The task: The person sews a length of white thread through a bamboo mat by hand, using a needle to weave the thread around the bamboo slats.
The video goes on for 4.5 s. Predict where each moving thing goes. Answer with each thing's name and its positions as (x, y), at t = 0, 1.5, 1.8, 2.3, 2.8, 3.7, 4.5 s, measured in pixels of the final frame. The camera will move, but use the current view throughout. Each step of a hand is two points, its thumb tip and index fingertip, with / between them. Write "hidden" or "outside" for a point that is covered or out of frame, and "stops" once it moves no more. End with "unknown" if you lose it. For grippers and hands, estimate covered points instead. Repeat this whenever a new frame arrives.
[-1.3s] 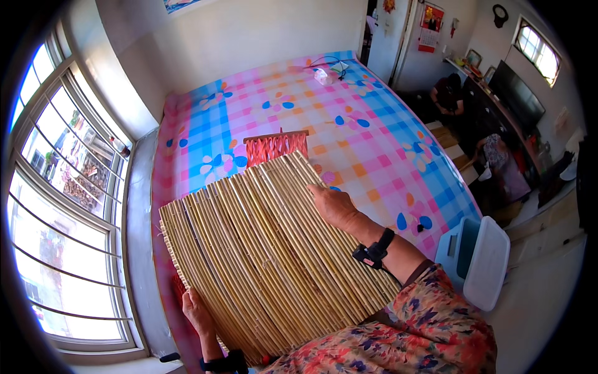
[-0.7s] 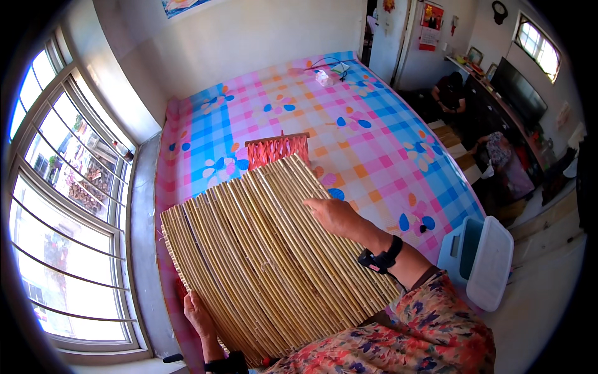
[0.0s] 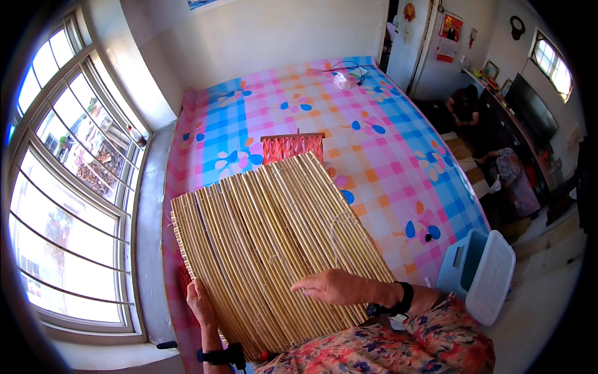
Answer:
bamboo slat mat: (273, 252) (273, 254) (275, 254) (275, 256) (268, 262) (267, 256) (361, 243)
needle with white thread: (334, 238) (330, 255) (330, 258) (334, 260) (336, 260) (336, 255) hidden
left hand: (195, 280)/(204, 288) (195, 285)/(193, 281) (200, 293)/(194, 285) (230, 338)/(232, 332) (251, 350)/(251, 341) (238, 319)/(238, 308) (270, 347)/(268, 341)
right hand: (304, 296)/(292, 290) (303, 299)/(294, 294) (308, 305)/(297, 299) (317, 298)/(305, 297) (318, 291)/(311, 288) (320, 288)/(312, 284) (328, 232)/(315, 207)

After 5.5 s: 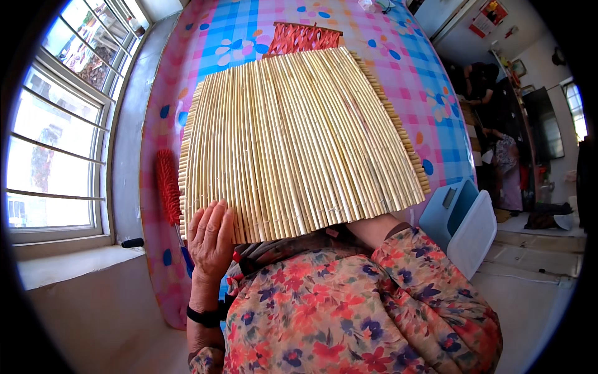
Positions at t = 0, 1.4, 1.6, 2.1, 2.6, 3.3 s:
bamboo slat mat: (294, 142) (283, 141) (279, 132) (266, 128) (266, 124) (277, 126)
needle with white thread: hidden hidden (340, 224) (332, 212) (328, 212) (321, 212)
left hand: (228, 224)/(229, 209) (210, 222)/(206, 208) (210, 226)/(205, 208) (222, 255)/(226, 244) (257, 246)/(263, 228) (262, 227)/(276, 211)
right hand: (335, 186)/(323, 183) (363, 219)/(356, 236) (351, 196)/(348, 207) (340, 188)/(343, 198) (335, 189)/(334, 197) (321, 213)/(323, 223)

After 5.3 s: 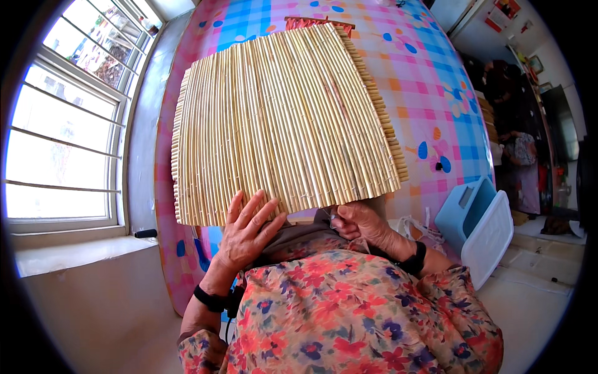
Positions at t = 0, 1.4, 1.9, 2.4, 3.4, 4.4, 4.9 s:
bamboo slat mat: (280, 122) (288, 117) (289, 117) (287, 114) (268, 121) (288, 99) (288, 105)
needle with white thread: (333, 216) (328, 214) (327, 216) (303, 197) (333, 158) (344, 143) (392, 162)
left hand: (269, 228)/(282, 215) (292, 218)/(302, 199) (291, 219)/(302, 200) (287, 218)/(300, 201) (275, 211)/(286, 189) (285, 197)/(298, 173) (271, 196)/(285, 173)
right hand: (338, 210)/(330, 216) (334, 210)/(317, 205) (333, 215)/(315, 210) (320, 207)/(306, 193) (336, 155)/(324, 151) (351, 140)/(341, 133) (431, 120)/(421, 120)

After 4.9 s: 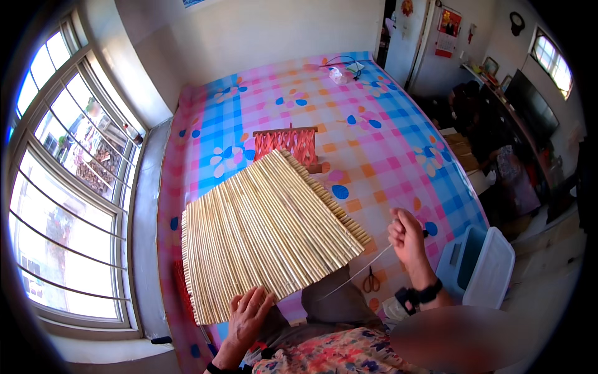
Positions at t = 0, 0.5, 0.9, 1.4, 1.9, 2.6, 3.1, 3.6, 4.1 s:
bamboo slat mat: (263, 236) (252, 230) (251, 228) (260, 225) (282, 232) (268, 237) (262, 248) stops
needle with white thread: (366, 266) (329, 193) (315, 194) hidden hidden hidden hidden hidden (305, 300)
wooden folding stool with red woven seat: (286, 147) (286, 147) (290, 147) (303, 163) (305, 161) (310, 166) stops
left hand: (264, 314)/(272, 296) (261, 333)/(265, 315) (263, 336)/(267, 321) (263, 331)/(268, 314) (276, 309)/(286, 288) (284, 298)/(290, 278) (285, 309)/(290, 291) (294, 317)/(301, 298) (289, 318)/(295, 297)
right hand: (396, 215)/(387, 217) (331, 178)/(329, 187) (321, 169)/(323, 180) (324, 199)/(322, 209) (376, 214)/(373, 215) (318, 291)/(306, 278) (316, 297)/(304, 289) stops

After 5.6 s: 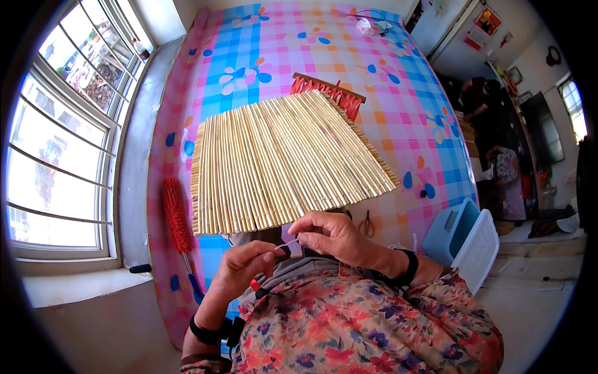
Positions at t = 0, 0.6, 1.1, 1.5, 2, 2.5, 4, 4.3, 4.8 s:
bamboo slat mat: (285, 161) (284, 157) (296, 156) (311, 168) (303, 171) (303, 168) (310, 164) (312, 162) (305, 161)
needle with white thread: (291, 242) (326, 206) (343, 204) (357, 201) (353, 206) (351, 218) (332, 224) stops
left hand: (273, 257)/(279, 253) (184, 223)/(207, 222) (232, 227)/(242, 220) (250, 233)/(255, 228) (241, 237)/(241, 231) (214, 226)/(218, 220) (194, 228)/(199, 221) (194, 228)/(198, 222) (240, 247)/(238, 233)
right hand: (302, 238)/(292, 232) (329, 211)/(327, 194) (353, 211)/(353, 202) (358, 200)/(350, 191) (367, 194)/(352, 189) (362, 213)/(351, 208) (334, 222)/(326, 228) (336, 216)/(331, 227) (337, 213)/(335, 225)

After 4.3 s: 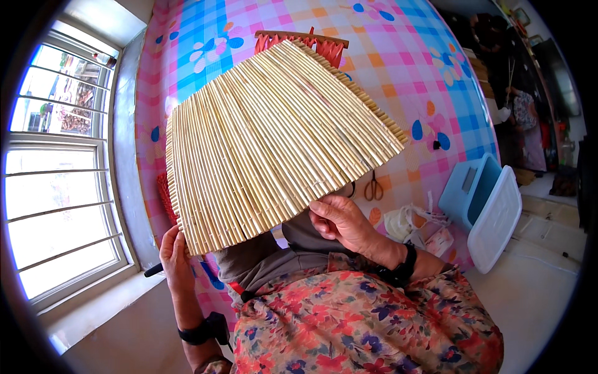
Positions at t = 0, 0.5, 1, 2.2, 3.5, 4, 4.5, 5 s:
bamboo slat mat: (271, 145) (263, 147) (259, 147) (269, 141) (273, 140) (271, 140) (267, 142) (263, 145)
needle with white thread: (314, 206) (315, 212) (314, 208) (311, 208) (334, 212) (337, 209) (321, 213) (307, 216)
left hand: (177, 235)/(181, 226) (214, 253)/(206, 242) (239, 253)/(241, 246) (269, 230)/(278, 203) unknown
right hand: (316, 202)/(312, 214) (316, 198)/(317, 211) (317, 196)/(319, 210) (312, 201)/(311, 211) (343, 192)/(335, 194) (349, 188)/(342, 190) (324, 200)/(316, 201) (309, 211)/(303, 214)

